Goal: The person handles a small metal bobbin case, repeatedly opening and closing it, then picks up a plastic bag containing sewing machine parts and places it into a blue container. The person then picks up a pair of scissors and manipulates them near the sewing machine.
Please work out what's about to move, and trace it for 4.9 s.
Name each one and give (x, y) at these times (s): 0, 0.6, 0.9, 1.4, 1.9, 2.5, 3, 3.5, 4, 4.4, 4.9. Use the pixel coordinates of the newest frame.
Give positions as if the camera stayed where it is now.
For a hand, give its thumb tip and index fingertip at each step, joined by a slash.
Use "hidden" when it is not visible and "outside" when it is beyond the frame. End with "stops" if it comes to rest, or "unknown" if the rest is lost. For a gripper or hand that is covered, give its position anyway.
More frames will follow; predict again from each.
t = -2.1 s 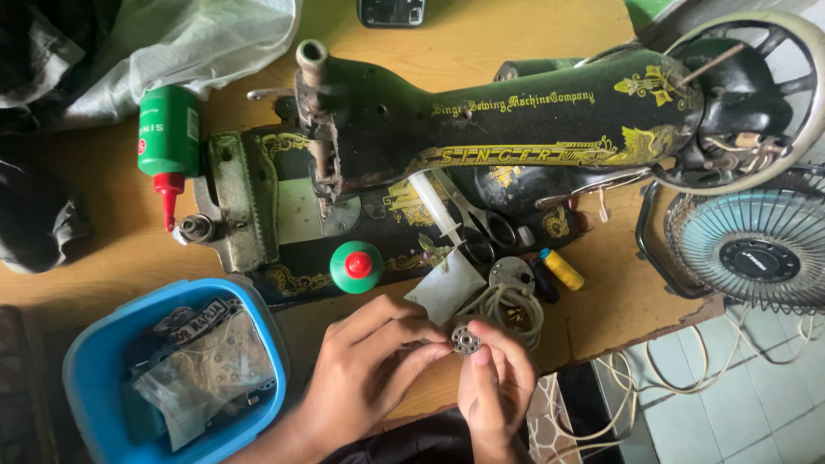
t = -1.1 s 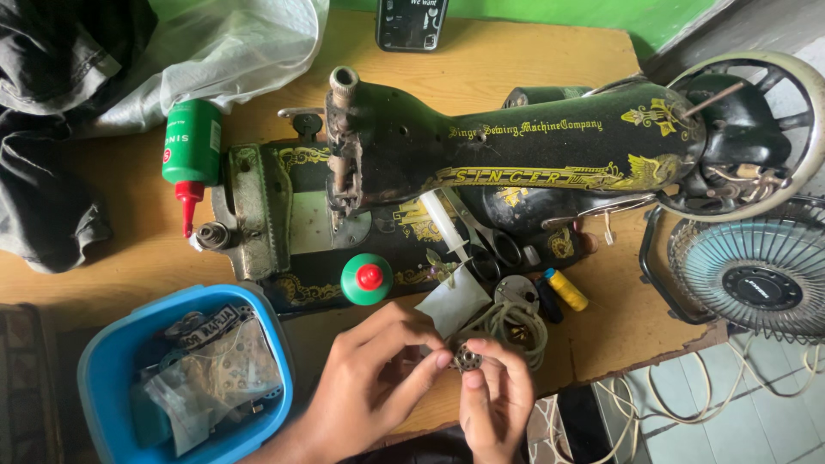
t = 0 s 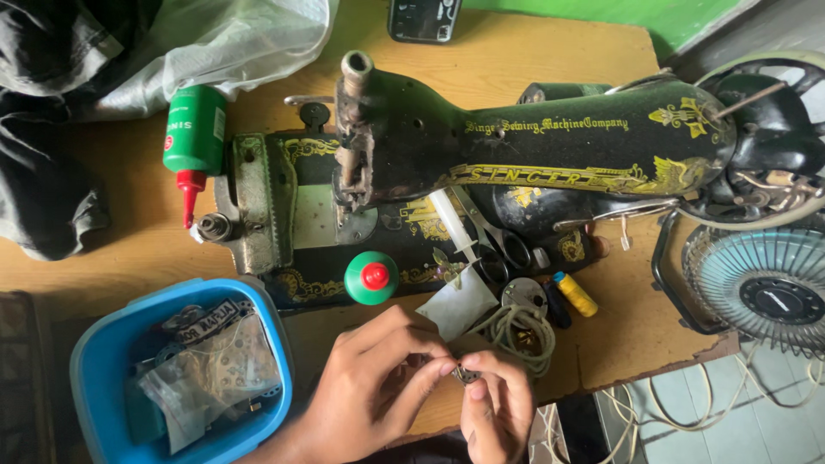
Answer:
small metal bobbin case with bobbin: (467, 372) (468, 366) (477, 361) (464, 363) (468, 368) (445, 371) (451, 368) (436, 357) (440, 347) stops
left hand: (446, 369)/(437, 354) (446, 363)/(434, 352) (454, 393)/(451, 347) (448, 389)/(459, 358) (450, 396)/(454, 364) (446, 395)/(429, 349) (460, 402)/(433, 351) (453, 379)/(433, 341) (446, 371)/(438, 328) (444, 367)/(436, 333) (443, 368)/(433, 333)
right hand: (478, 385)/(478, 356) (479, 383)/(490, 355) (482, 383)/(512, 344) (471, 377)/(488, 348) (480, 375)/(491, 345) (460, 350)/(449, 320) (463, 380)/(459, 347) (450, 365)/(448, 346) (451, 342)/(455, 325) (444, 336)/(456, 321) (444, 336)/(456, 325)

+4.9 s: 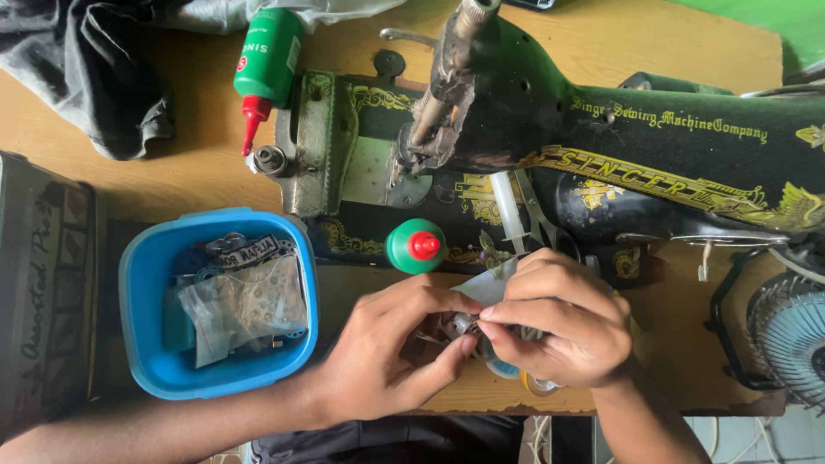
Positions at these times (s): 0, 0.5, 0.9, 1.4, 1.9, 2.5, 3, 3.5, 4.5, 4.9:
left hand: (467, 345)/(465, 307) (469, 347)/(464, 308) (474, 356)/(468, 312) (478, 361)/(467, 316) (474, 357)/(464, 315) (475, 358)/(464, 315) (469, 341)/(469, 311) (458, 333)/(464, 302) (463, 342)/(474, 309) (468, 346)/(464, 316)
right hand: (477, 313)/(493, 304) (483, 330)/(495, 317) (488, 334)/(493, 320) (497, 335)/(496, 326) (501, 343)/(501, 333) (497, 325)/(498, 315) (493, 316)/(497, 306) (487, 307)/(497, 295) (487, 303)/(493, 287) (488, 316)/(494, 301)

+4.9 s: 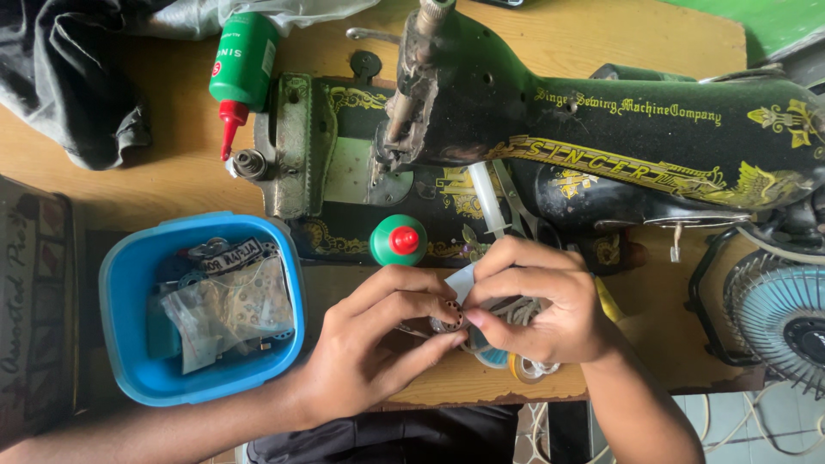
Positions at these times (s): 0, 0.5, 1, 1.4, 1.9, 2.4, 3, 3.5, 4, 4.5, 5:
small metal bobbin case with bobbin: (447, 317) (448, 318) (452, 322) (456, 329) (460, 334) (461, 343) (462, 330) (459, 321) (457, 319) (456, 311) (455, 309)
left hand: (453, 343)/(447, 313) (454, 342)/(441, 308) (457, 349)/(451, 313) (463, 357)/(458, 320) (466, 363)/(460, 323) (463, 377)/(444, 309) (463, 352)/(441, 287) (458, 346)/(442, 283) (455, 341)/(446, 265) (455, 335)/(444, 268) (453, 331)/(441, 270)
right hand: (473, 312)/(478, 297) (479, 328)/(479, 317) (482, 334)/(482, 323) (485, 332)/(483, 324) (487, 330)/(484, 320) (470, 357)/(471, 336) (465, 324)/(471, 309) (466, 310)/(477, 299) (473, 317)/(471, 299) (460, 327)/(464, 308) (472, 320)/(473, 303)

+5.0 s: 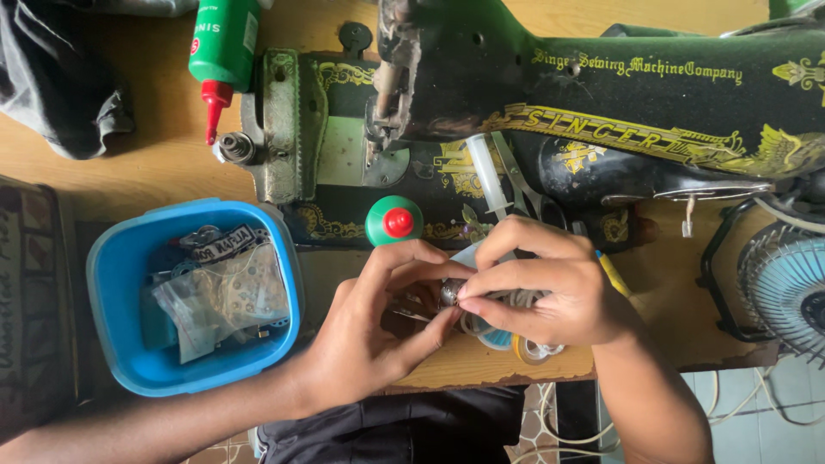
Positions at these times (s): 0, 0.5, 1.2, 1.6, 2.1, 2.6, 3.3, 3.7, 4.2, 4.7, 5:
small metal bobbin case with bobbin: (451, 293) (451, 293) (451, 287) (452, 285) (454, 295) (452, 296) (447, 292) (444, 292) (446, 295) (453, 290) (467, 298)
left hand: (450, 315)/(435, 252) (451, 316)/(433, 257) (448, 312)/(430, 254) (448, 310)/(425, 252) (449, 318)/(431, 261) (449, 322)/(431, 262) (443, 315)/(429, 267) (443, 315)/(425, 270) (447, 318)/(426, 273) (450, 317)/(434, 276) (463, 340)/(447, 276)
right hand: (470, 304)/(470, 286) (471, 304)/(474, 288) (467, 292)/(474, 280) (466, 312)/(473, 299) (471, 299)/(474, 285) (473, 286)/(479, 270) (470, 278)/(480, 268) (468, 292)/(477, 283) (474, 296)/(484, 284) (461, 301)/(466, 272) (476, 306)/(476, 278)

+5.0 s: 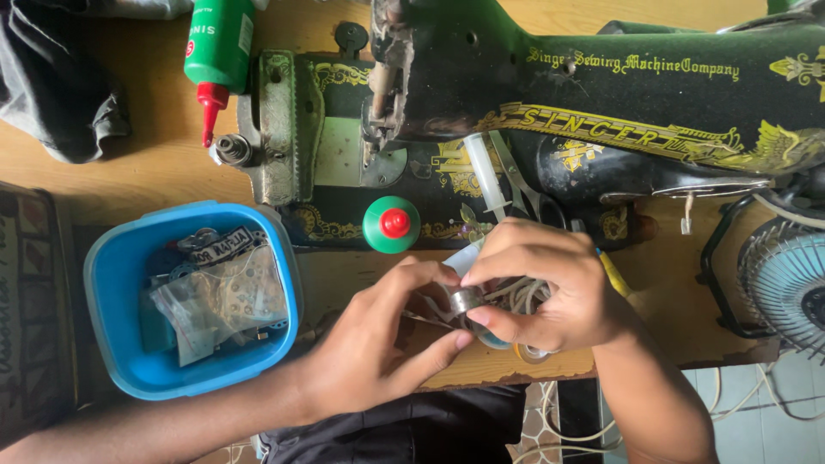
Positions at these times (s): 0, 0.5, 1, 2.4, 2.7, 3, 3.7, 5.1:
small metal bobbin case with bobbin: (467, 300) (461, 293) (452, 292) (444, 310) (447, 310) (451, 300) (456, 292) (456, 281)
left hand: (463, 342)/(447, 278) (456, 317)/(454, 303) (459, 319)/(448, 280) (445, 334)/(439, 309) (451, 331)/(444, 304) (458, 327)/(454, 306) (458, 312)/(447, 303) (459, 316)/(456, 266)
right hand: (476, 308)/(475, 279) (472, 305)/(470, 271) (471, 307)/(462, 274) (459, 326)/(441, 293) (463, 326)/(453, 293) (469, 313)/(461, 279) (471, 309)/(475, 278) (465, 295)/(459, 273)

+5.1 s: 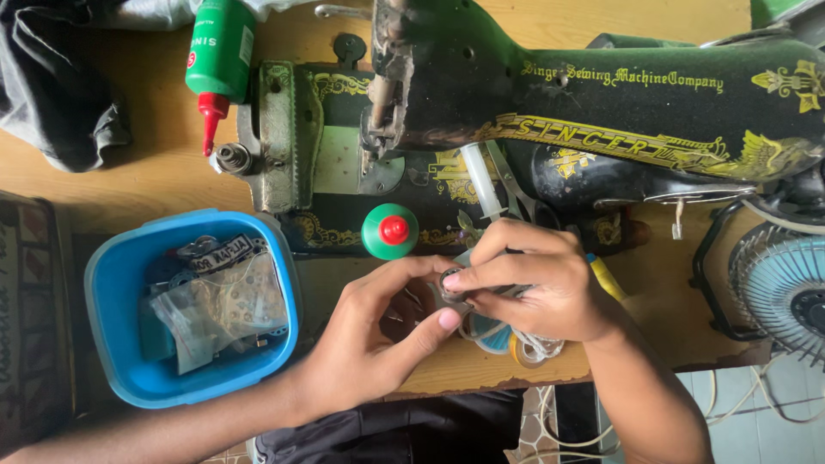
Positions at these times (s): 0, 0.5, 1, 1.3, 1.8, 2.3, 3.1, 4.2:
small metal bobbin case with bobbin: (452, 285) (453, 309) (453, 304) (450, 294) (447, 308) (446, 312) (461, 330) (471, 343)
left hand: (456, 320)/(452, 271) (457, 331)/(446, 311) (456, 329)/(452, 296) (449, 320)/(452, 277) (454, 334)/(437, 296) (458, 336)/(438, 304) (456, 346)/(476, 314) (466, 365)/(466, 334)
right hand: (461, 299)/(456, 277) (466, 338)/(453, 292) (476, 334)/(468, 302) (475, 302)/(473, 284) (468, 306)/(466, 280) (469, 321)/(467, 282) (482, 335)/(483, 316) (488, 358)/(479, 336)

